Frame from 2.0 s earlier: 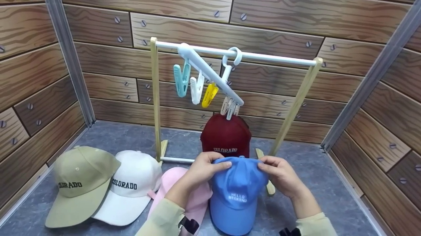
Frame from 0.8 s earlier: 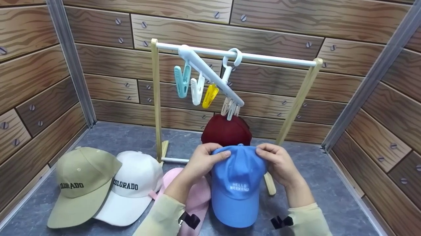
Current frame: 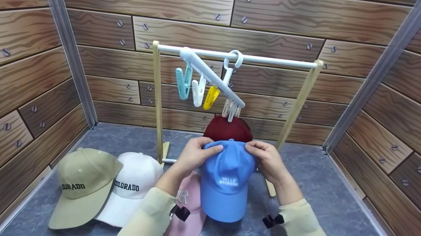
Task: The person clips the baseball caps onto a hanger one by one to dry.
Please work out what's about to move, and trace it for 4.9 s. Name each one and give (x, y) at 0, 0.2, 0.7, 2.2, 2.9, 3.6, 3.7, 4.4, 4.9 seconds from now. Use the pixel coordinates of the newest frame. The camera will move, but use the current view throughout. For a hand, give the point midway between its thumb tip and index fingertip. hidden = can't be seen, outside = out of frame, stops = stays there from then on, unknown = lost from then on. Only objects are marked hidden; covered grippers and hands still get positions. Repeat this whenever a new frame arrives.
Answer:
blue baseball cap: (227, 178) (225, 177) (221, 172) (215, 158) (215, 159) (215, 158) (215, 158) (215, 155) (215, 154)
left hand: (227, 152) (225, 149) (224, 143) (220, 127) (220, 127) (219, 127) (220, 127) (219, 124) (220, 122)
right hand: (250, 150) (247, 148) (243, 144) (233, 124) (228, 114) (228, 108) stops

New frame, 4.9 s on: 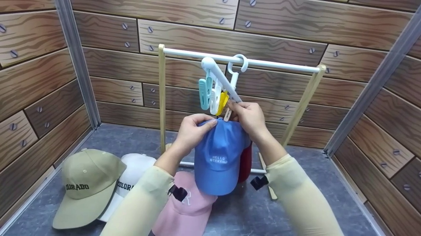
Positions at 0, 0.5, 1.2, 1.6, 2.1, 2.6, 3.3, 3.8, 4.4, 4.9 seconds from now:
blue baseball cap: (218, 156) (220, 156) (223, 154) (223, 154) (224, 154) (226, 153) (225, 153) (225, 152) (224, 151) (223, 148)
left hand: (223, 125) (225, 124) (226, 122) (227, 122) (227, 124) (221, 129) (216, 132) (211, 135) (209, 145) (207, 152)
right hand: (234, 113) (235, 113) (237, 113) (238, 115) (235, 116) (239, 122) (244, 127) (248, 134) (251, 144) (251, 149)

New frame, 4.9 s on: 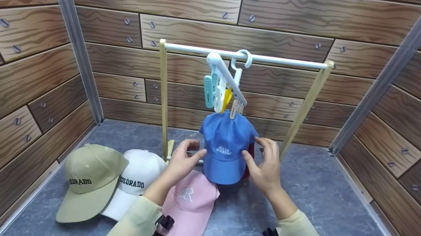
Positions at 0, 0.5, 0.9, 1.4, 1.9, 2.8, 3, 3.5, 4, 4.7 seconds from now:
pink baseball cap: (189, 202) (189, 202) (189, 202) (189, 202) (189, 202) (187, 203) (187, 204) (187, 205) (186, 206) (198, 198)
left hand: (209, 149) (206, 156) (206, 162) (203, 166) (201, 170) (202, 172) (203, 173) (202, 177) (203, 178) (206, 168)
right hand: (254, 147) (248, 152) (237, 158) (227, 167) (219, 177) (213, 187) (213, 188) (210, 194) (211, 198) (219, 184)

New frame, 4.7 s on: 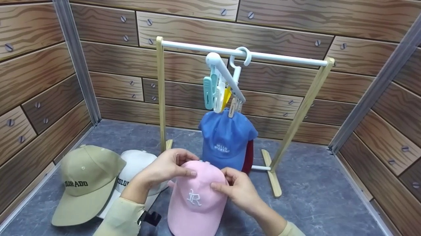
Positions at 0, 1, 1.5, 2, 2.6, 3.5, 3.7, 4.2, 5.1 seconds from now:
pink baseball cap: (197, 199) (209, 193) (209, 188) (210, 183) (209, 177) (210, 169) (210, 166) (211, 162) (211, 156)
left hand: (205, 168) (205, 166) (206, 160) (206, 154) (206, 149) (208, 138) (207, 136) (208, 131) (210, 125)
right hand: (218, 184) (226, 172) (226, 168) (227, 163) (228, 160) (230, 150) (230, 147) (231, 142) (231, 135)

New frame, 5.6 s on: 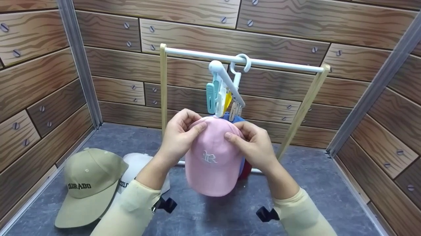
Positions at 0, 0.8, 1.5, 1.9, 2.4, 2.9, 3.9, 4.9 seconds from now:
right hand: (232, 136) (232, 123) (227, 110) (228, 108) (231, 106) (234, 108) (237, 110) (234, 111)

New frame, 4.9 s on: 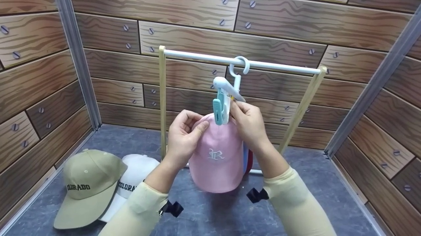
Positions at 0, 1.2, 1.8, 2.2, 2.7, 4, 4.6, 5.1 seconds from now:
pink baseball cap: (216, 153) (214, 150) (215, 150) (213, 147) (208, 139) (206, 133) stops
left hand: (212, 124) (204, 132) (203, 140) (204, 147) (193, 148) (168, 150) (165, 153) (163, 152)
right hand: (232, 112) (236, 133) (238, 146) (233, 152) (221, 161) (186, 181) (176, 181) (169, 175)

